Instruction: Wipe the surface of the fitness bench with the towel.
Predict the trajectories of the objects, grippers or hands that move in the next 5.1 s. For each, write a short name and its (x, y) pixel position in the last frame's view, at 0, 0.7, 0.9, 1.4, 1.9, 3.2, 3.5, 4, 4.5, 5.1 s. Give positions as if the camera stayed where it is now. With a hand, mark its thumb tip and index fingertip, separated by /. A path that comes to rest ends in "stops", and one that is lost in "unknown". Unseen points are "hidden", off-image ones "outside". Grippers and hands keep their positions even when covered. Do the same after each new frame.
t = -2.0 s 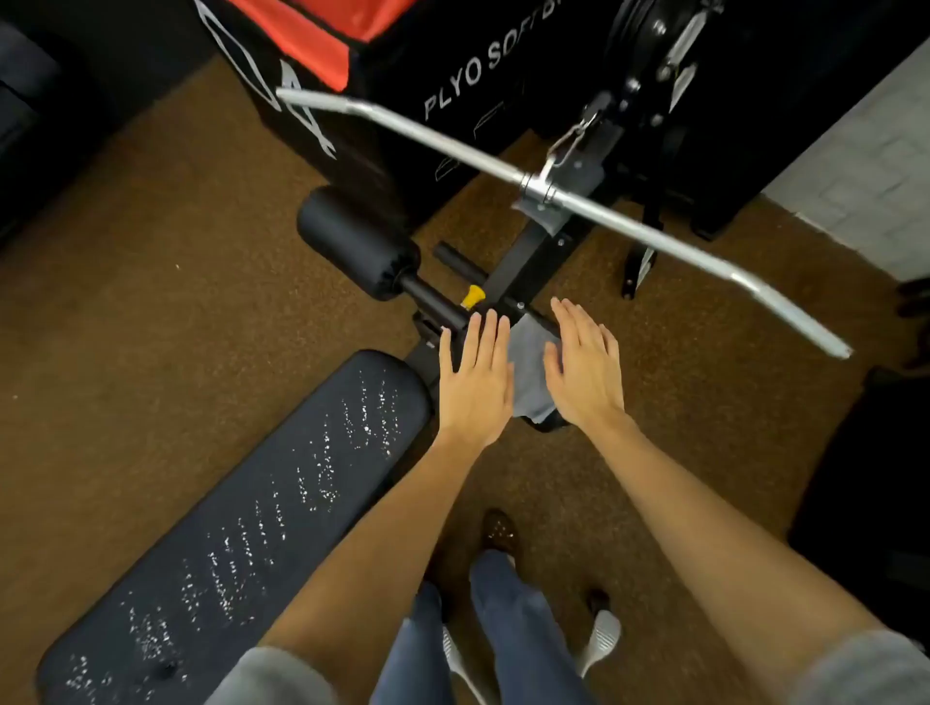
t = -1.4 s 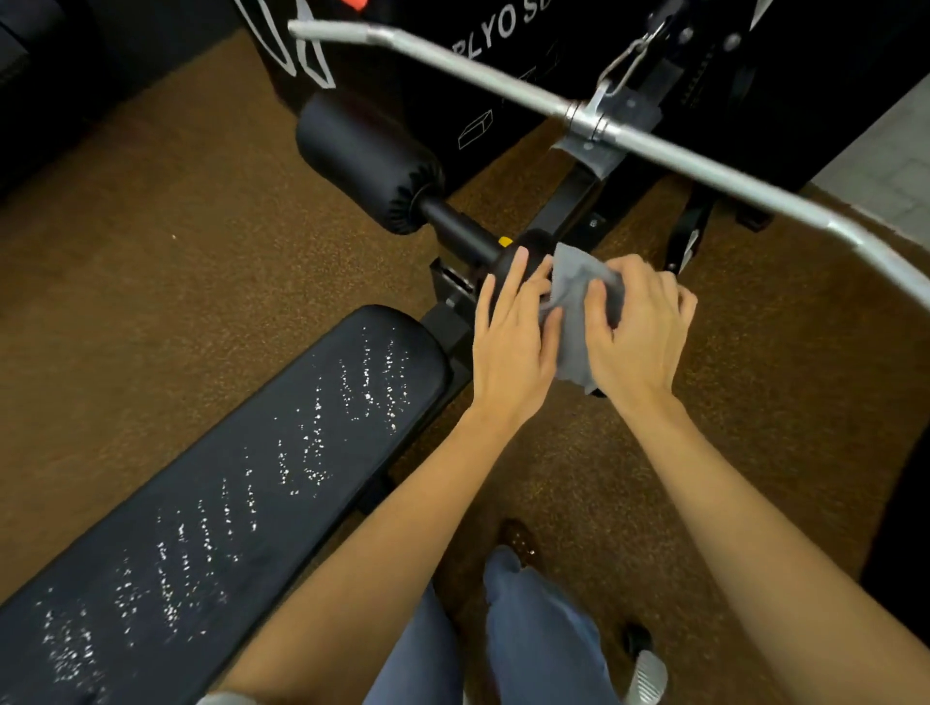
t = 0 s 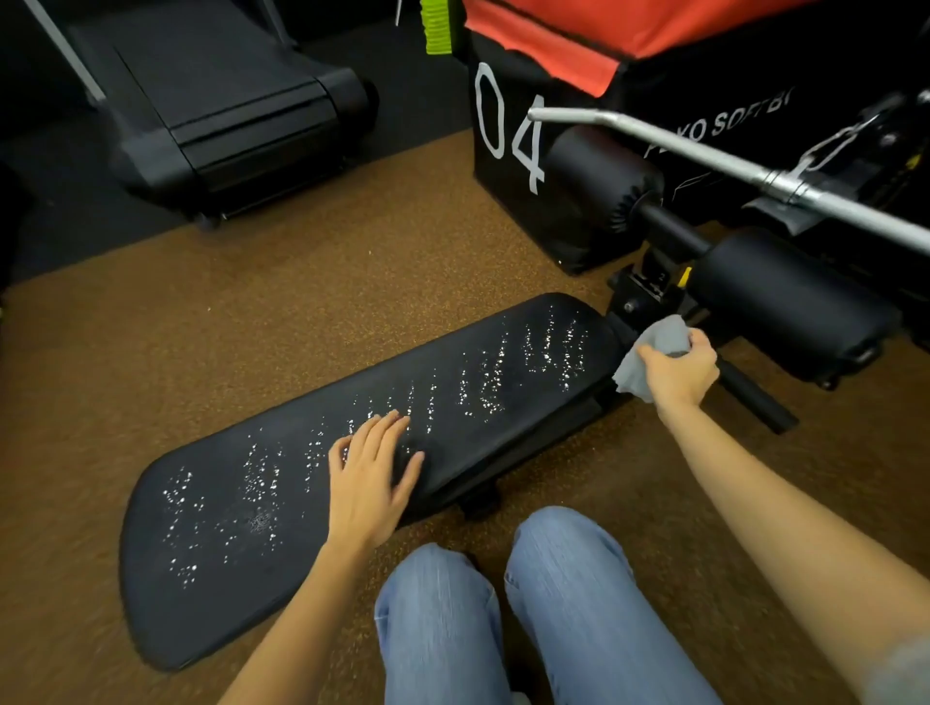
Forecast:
gray towel: (651, 356) (590, 338) (588, 347) (585, 337) (589, 340) (570, 341) (561, 306) (520, 313) (536, 297) (500, 324)
left hand: (417, 454)/(406, 424) (463, 480)/(411, 417) stops
right hand: (643, 342)/(669, 332) (579, 344)/(578, 307) (581, 365)/(574, 323) (586, 357)/(572, 321) (588, 356)/(580, 330) (565, 347)/(552, 337) (553, 308)/(552, 300) (511, 322)/(504, 322) (531, 301)/(530, 297) (492, 332)/(486, 330)

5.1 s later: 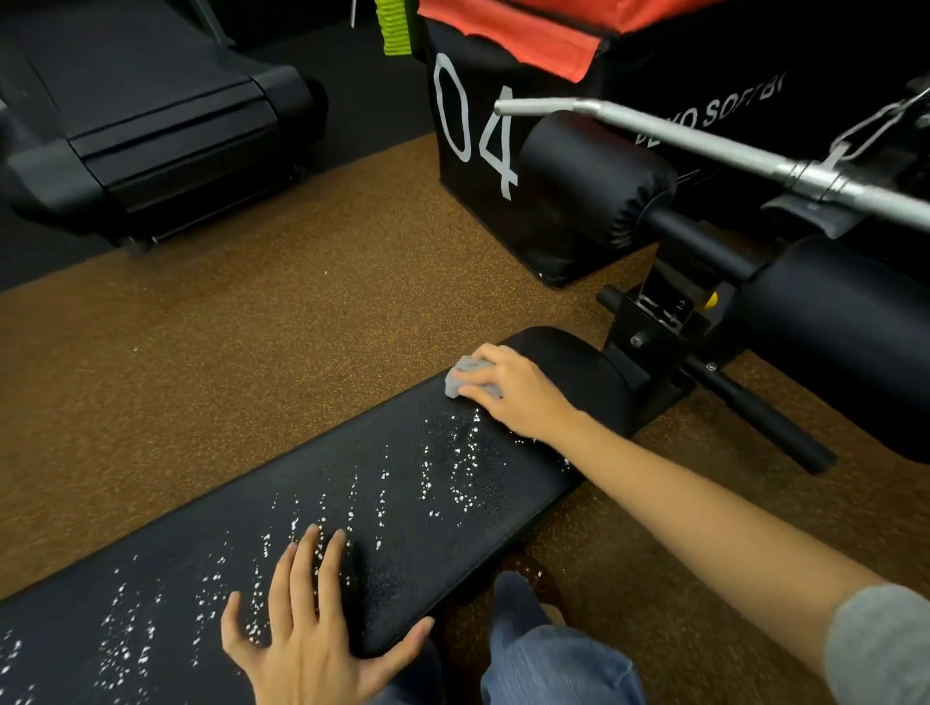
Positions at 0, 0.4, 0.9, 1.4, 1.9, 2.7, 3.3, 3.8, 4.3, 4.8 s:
gray towel: (472, 379) (492, 384) (550, 360) (574, 356) (560, 387) (515, 487) (585, 393) (543, 377) (524, 400) (489, 424)
left hand: (427, 622)/(334, 543) (426, 622)/(335, 542) (427, 621)/(335, 543) (427, 619)/(333, 542) (427, 619)/(331, 544) (426, 617)/(336, 534) (427, 616)/(339, 529) (421, 596)/(365, 535) (452, 530)/(406, 475) (450, 531)/(404, 475)
right hand: (462, 392)/(454, 387) (480, 396)/(470, 392) (541, 367)/(532, 354) (563, 360)/(560, 355) (552, 408)/(545, 372) (555, 500)/(508, 475) (607, 418)/(577, 383) (558, 393)/(536, 370) (549, 423)/(520, 394) (526, 441)/(483, 416)

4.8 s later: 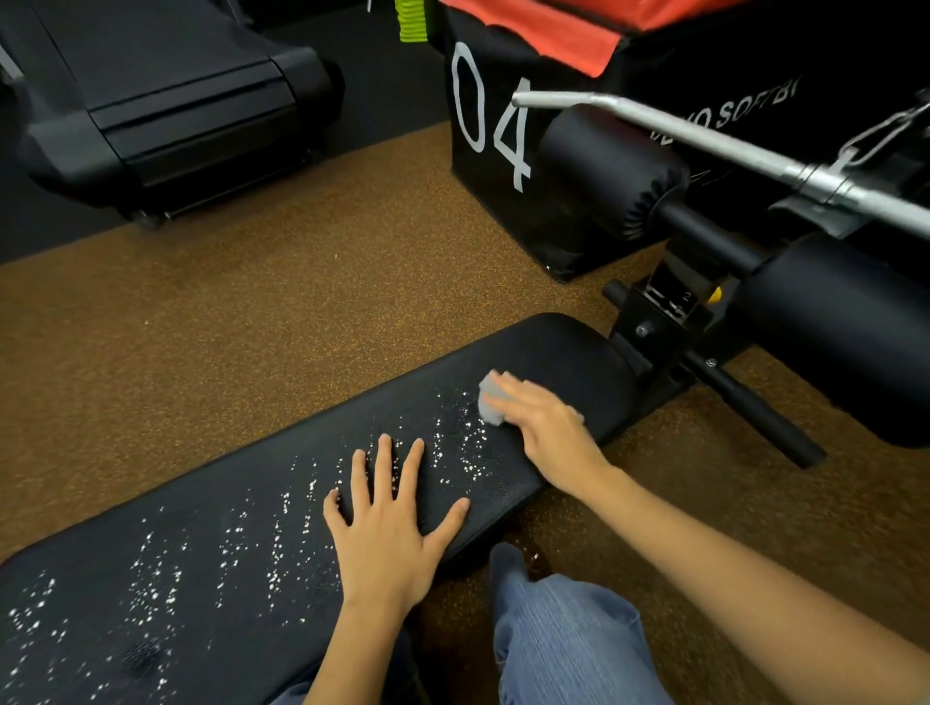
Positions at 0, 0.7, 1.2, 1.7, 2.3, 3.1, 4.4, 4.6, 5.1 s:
gray towel: (498, 401) (530, 321) (484, 340) (471, 401) (506, 343) (443, 381) (466, 415) (426, 398) (461, 420)
left hand: (460, 496)/(417, 444) (461, 498)/(417, 448) (460, 499)/(418, 445) (459, 500)/(416, 441) (459, 499)/(415, 442) (481, 392)/(454, 345) (474, 439)/(485, 413) (432, 428)/(450, 390) (441, 453)/(473, 392)
right hand: (532, 419)/(493, 394) (557, 339)/(526, 319) (514, 356)/(477, 336) (510, 414)/(463, 391) (534, 367)/(500, 332) (534, 385)/(527, 349) (531, 388)/(524, 353) (509, 431)/(494, 391) (505, 434)/(492, 389)

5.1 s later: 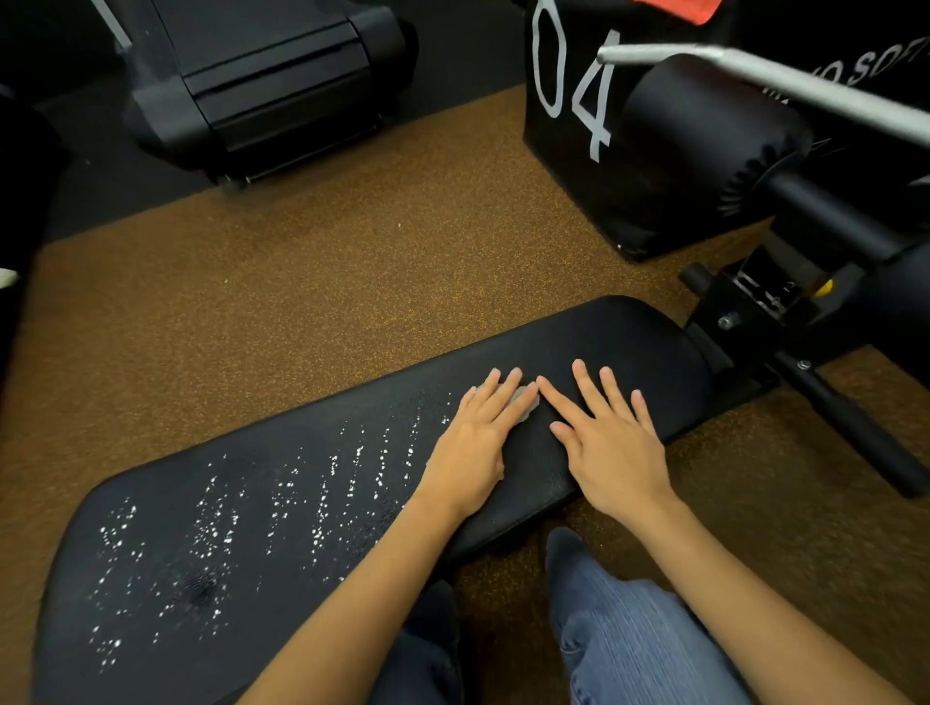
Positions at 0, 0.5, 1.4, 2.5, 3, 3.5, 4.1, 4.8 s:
gray towel: (511, 403) (488, 413) (439, 391) (479, 414) (501, 462) (385, 418) (435, 436) (415, 395)
left hand: (488, 434)/(527, 375) (480, 469)/(515, 397) (469, 422)/(468, 380) (474, 468)/(512, 405) (473, 518)/(537, 460) (415, 437)/(390, 383) (400, 476)/(425, 410) (384, 410)/(413, 370)
right hand: (558, 423)/(547, 373) (561, 419)/(550, 377) (560, 420)/(550, 380) (561, 423)/(551, 379) (561, 422)/(551, 377) (457, 429)/(451, 382) (458, 436)/(447, 390) (461, 439)/(466, 379)

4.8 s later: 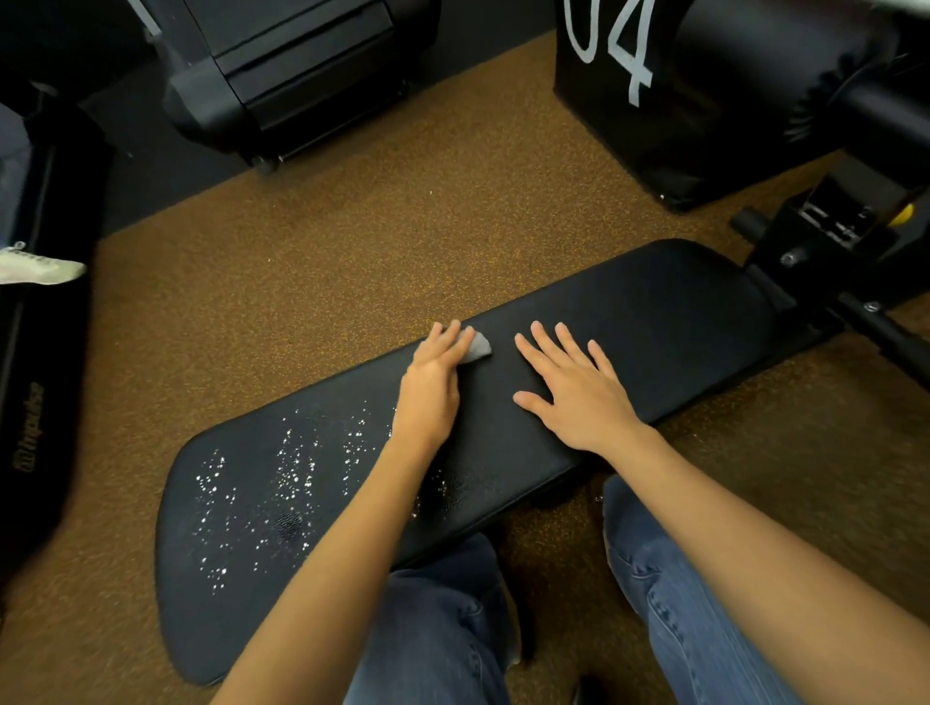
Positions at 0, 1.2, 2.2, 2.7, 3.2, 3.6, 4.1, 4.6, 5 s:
gray towel: (468, 349) (551, 351) (538, 335) (538, 347) (539, 361) (515, 349) (491, 364) (445, 349) (419, 351)
left hand: (439, 364)/(464, 325) (536, 374)/(552, 332) (526, 363)/(551, 315) (521, 371)/(536, 328) (515, 400)/(544, 340) (489, 384)/(515, 329) (460, 409)/(490, 347) (421, 396)/(442, 328) (387, 392)/(412, 328)
right hand: (517, 387)/(518, 330) (533, 436)/(597, 310) (564, 435)/(579, 317) (562, 427)/(580, 315) (563, 427)/(580, 315) (561, 426)/(580, 315) (524, 408)/(549, 321) (513, 403)/(513, 345) (513, 403)/(512, 344)

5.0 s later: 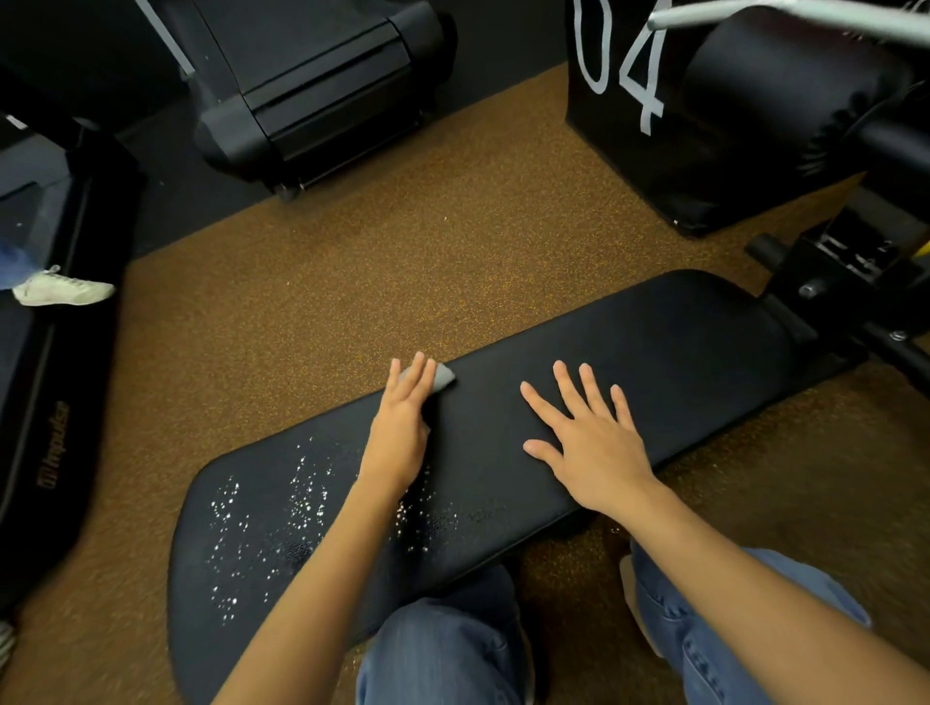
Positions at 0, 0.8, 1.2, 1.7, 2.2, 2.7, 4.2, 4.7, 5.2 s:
gray towel: (433, 379) (438, 420) (429, 450) (437, 389) (464, 432) (444, 398) (409, 396) (382, 408) (447, 428)
left hand: (401, 420)/(427, 356) (440, 431)/(419, 385) (421, 401)/(422, 366) (415, 384)/(401, 375) (448, 503)/(446, 480) (370, 540)/(324, 498) (363, 546)/(328, 509) stops
right hand: (527, 435)/(526, 375) (513, 421)/(520, 379) (446, 411)/(450, 388) (457, 351)/(454, 336) (527, 429)/(499, 433) (417, 425)/(424, 371) (432, 404)/(396, 373) (398, 415)/(368, 379) (436, 444)/(414, 414)

